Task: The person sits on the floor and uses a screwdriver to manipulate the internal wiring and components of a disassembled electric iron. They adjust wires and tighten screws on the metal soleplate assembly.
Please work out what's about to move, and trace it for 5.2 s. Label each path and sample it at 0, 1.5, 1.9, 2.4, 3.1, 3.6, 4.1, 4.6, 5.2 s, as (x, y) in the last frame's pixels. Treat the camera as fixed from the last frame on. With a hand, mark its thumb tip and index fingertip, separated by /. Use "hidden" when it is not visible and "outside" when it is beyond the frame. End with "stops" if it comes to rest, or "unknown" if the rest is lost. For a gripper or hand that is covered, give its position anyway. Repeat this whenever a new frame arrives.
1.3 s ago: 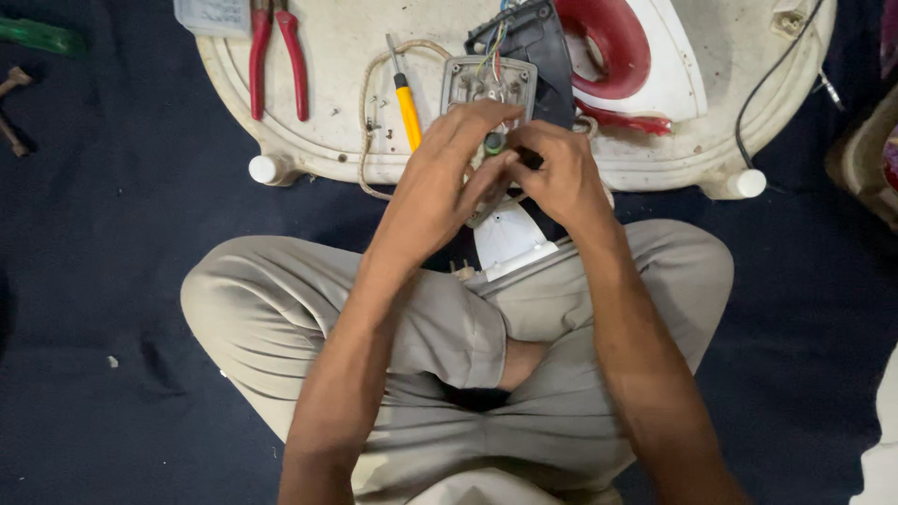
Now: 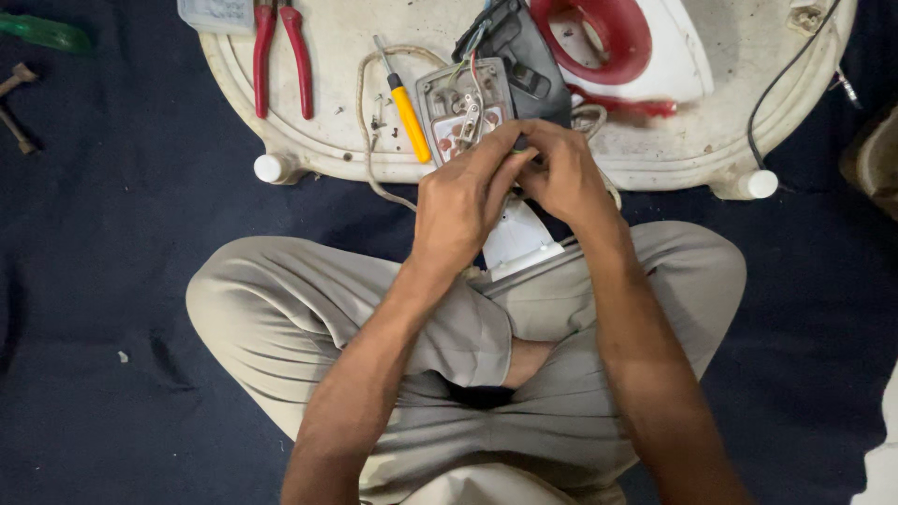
small light-green screwdriver with black cap: (521, 149) (500, 129) (509, 140) (520, 152) (501, 154) (527, 161) (534, 140) (515, 141) (528, 145)
grey metal iron soleplate assembly: (473, 133) (470, 140) (472, 146) stops
left hand: (524, 161)/(514, 125) (507, 149)/(490, 109) (490, 178)/(462, 115) (486, 193)/(461, 118) (497, 196)/(460, 121) stops
right hand: (515, 159)/(513, 130) (519, 147)/(517, 92) (528, 126)/(512, 139) (475, 122)/(513, 164) (514, 130)/(502, 142) (500, 137)/(514, 168) (482, 129)/(523, 160) (538, 105)/(528, 118) (540, 114)/(529, 161)

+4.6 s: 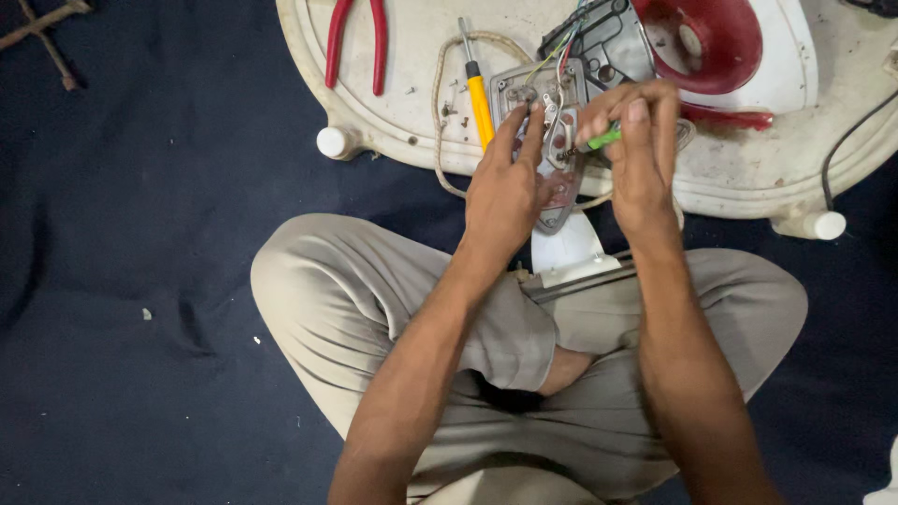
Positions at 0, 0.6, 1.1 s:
small light-green screwdriver with black cap: (602, 139) (614, 145) (561, 155)
right hand: (637, 105)/(619, 116) (637, 114)/(609, 161) (579, 139)/(563, 146)

